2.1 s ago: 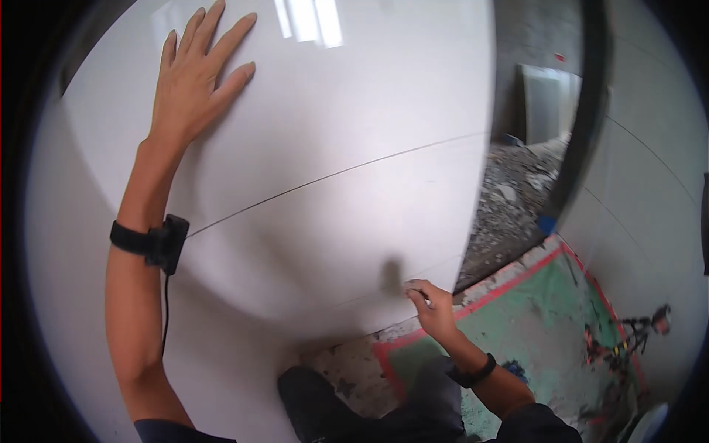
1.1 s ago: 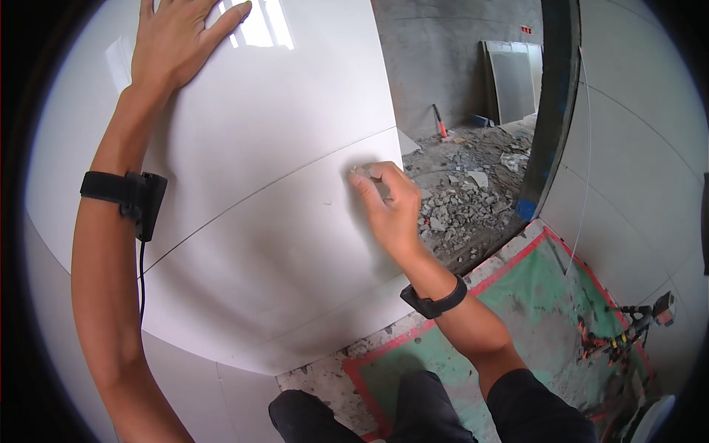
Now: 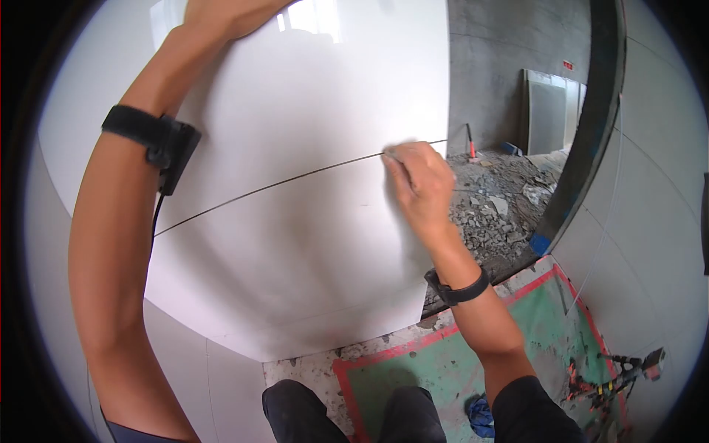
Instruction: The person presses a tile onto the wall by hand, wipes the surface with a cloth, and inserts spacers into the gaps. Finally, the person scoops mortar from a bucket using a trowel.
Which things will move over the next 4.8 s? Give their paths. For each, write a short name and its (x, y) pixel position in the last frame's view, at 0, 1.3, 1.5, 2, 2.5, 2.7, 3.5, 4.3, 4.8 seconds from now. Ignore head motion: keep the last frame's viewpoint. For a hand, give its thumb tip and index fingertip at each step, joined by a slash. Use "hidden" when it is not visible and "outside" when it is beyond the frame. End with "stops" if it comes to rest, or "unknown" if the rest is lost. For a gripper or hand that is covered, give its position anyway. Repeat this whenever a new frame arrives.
left hand: outside (160, 261)/(127, 251) (157, 260)/(126, 249) (156, 260)/(126, 249) (133, 253)/(122, 256) (130, 250)/(123, 255) (131, 250)/(129, 254) (236, 188)/(207, 151) (242, 187)/(207, 148)
right hand: (390, 157)/(394, 154) (213, 141)/(211, 74) (227, 123)/(237, 61) (227, 123)/(238, 60) (157, 146)/(143, 98) (108, 162)/(88, 127) (110, 150)/(93, 111) (351, 255)/(357, 225) (452, 163)/(458, 139)

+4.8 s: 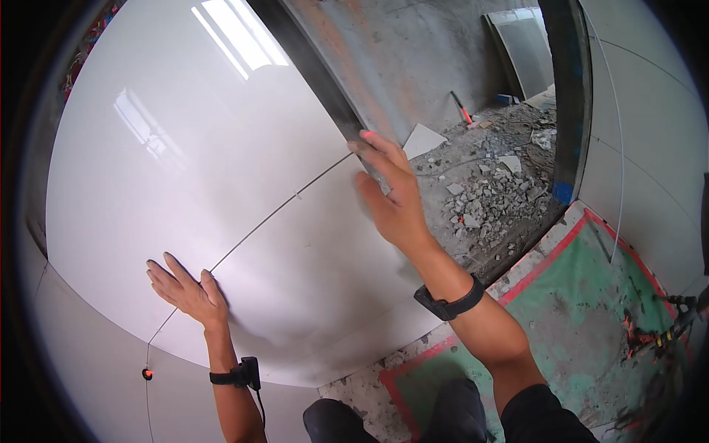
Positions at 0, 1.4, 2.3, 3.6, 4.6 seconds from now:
left hand: (201, 269)/(164, 253) (200, 269)/(166, 253) (204, 280)/(174, 261) (214, 305)/(184, 291) (292, 435)/(283, 424)
right hand: (362, 178)/(357, 148) (183, 232)/(162, 192) (226, 253)/(205, 216) (359, 183)/(363, 153) (540, 431)/(546, 422)

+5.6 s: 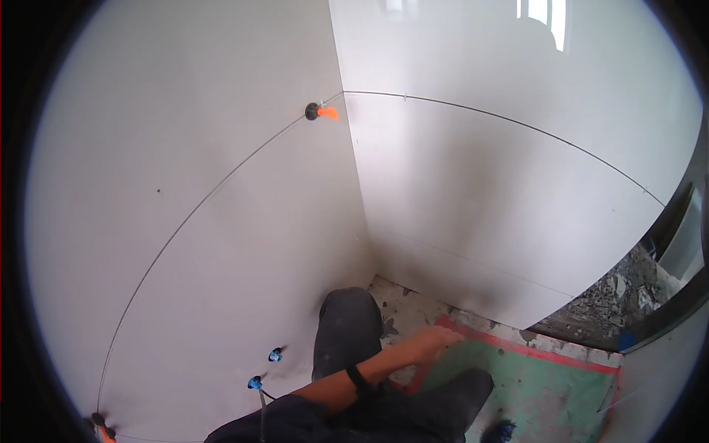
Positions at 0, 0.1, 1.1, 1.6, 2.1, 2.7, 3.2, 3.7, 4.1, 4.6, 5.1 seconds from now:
blue cloth: (497, 436) (497, 435) (442, 347) (430, 319) (455, 320) (361, 136) (412, 145) (498, 177) (613, 259) (641, 295) (636, 268)

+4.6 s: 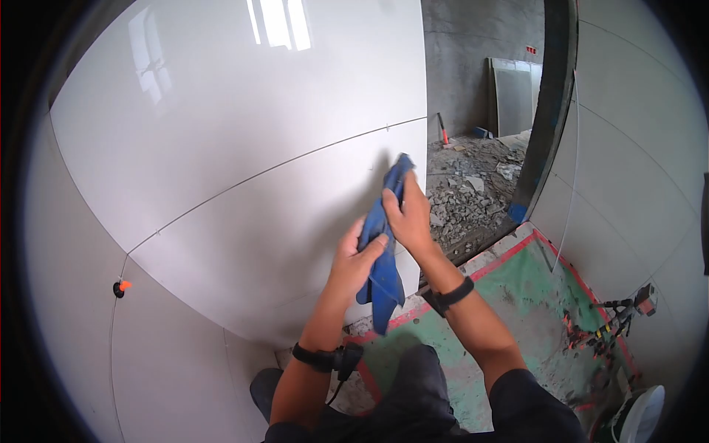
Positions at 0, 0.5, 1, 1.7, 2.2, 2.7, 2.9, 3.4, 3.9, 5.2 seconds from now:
blue cloth: (382, 249) (378, 229) (286, 260) (426, 234) (418, 213) (453, 230) (403, 304) (268, 340) (178, 270) (178, 270)
left hand: (385, 237)/(381, 218) (369, 209)/(371, 193) (269, 254)/(269, 237) (416, 246)/(411, 223) (414, 226)/(408, 207) (452, 234)/(448, 220) (379, 289)/(367, 269) (260, 333)/(251, 326) (157, 247)/(160, 250) (140, 258)/(141, 255)
right hand: (389, 190)/(402, 167) (383, 160)/(387, 138) (275, 196)/(272, 176) (411, 173)/(410, 151) (407, 154)/(402, 134) (467, 166)/(467, 144) (406, 264)/(400, 257) (266, 320)/(269, 314) (245, 335)/(249, 327) (382, 390)/(385, 388)

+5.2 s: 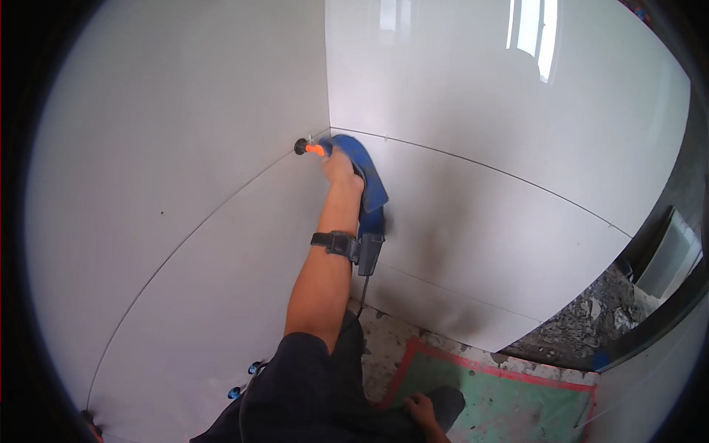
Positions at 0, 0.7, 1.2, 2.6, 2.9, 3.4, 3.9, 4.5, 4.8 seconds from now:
blue cloth: (367, 179) (348, 181) (344, 180) (482, 400) (466, 406) (423, 363) (414, 344) (360, 207) (361, 223)
left hand: (339, 140)/(341, 139) (325, 129)/(315, 136) (320, 127)/(329, 132) (349, 168)/(328, 132) (358, 199)/(355, 187) (403, 357)/(415, 341) (378, 312)/(382, 305) (315, 202)/(341, 200) (318, 216)/(341, 212)
right hand: (406, 400)/(409, 400) (420, 400)/(417, 399) (426, 400)/(421, 397) (486, 396)/(482, 397) (467, 406)/(472, 398) (441, 366)/(438, 344) (409, 311)/(403, 306) (322, 143)/(335, 125) (326, 166)/(337, 147)

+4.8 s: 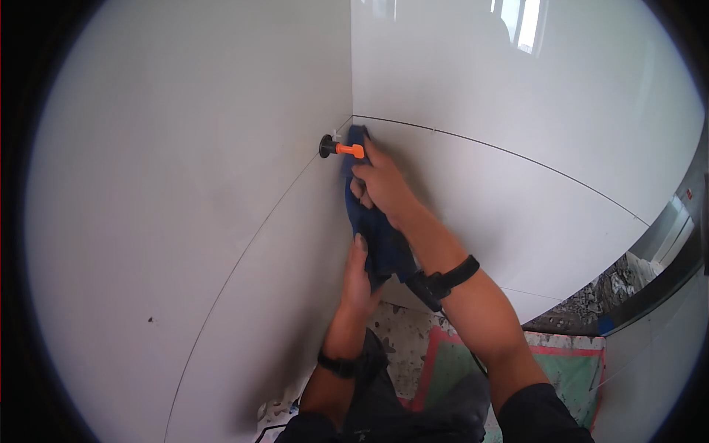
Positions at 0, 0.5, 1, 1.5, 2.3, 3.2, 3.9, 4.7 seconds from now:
blue cloth: (377, 221) (390, 217) (398, 213) (424, 350) (502, 389) stops
orange and black tile leveler: hidden hidden hidden hidden hidden outside outside (577, 441)
left hand: (353, 236)/(375, 223) (375, 239)/(389, 230) (386, 243)/(398, 234) (448, 368)/(449, 355) (465, 352)/(482, 332) (470, 397)/(483, 390) (455, 408)/(461, 399) (575, 438)/(575, 427)
right hand: (357, 168)/(360, 141) (374, 176)/(367, 136) (391, 167)/(382, 127) (459, 349)/(466, 326) outside outside outside outside/(578, 437)

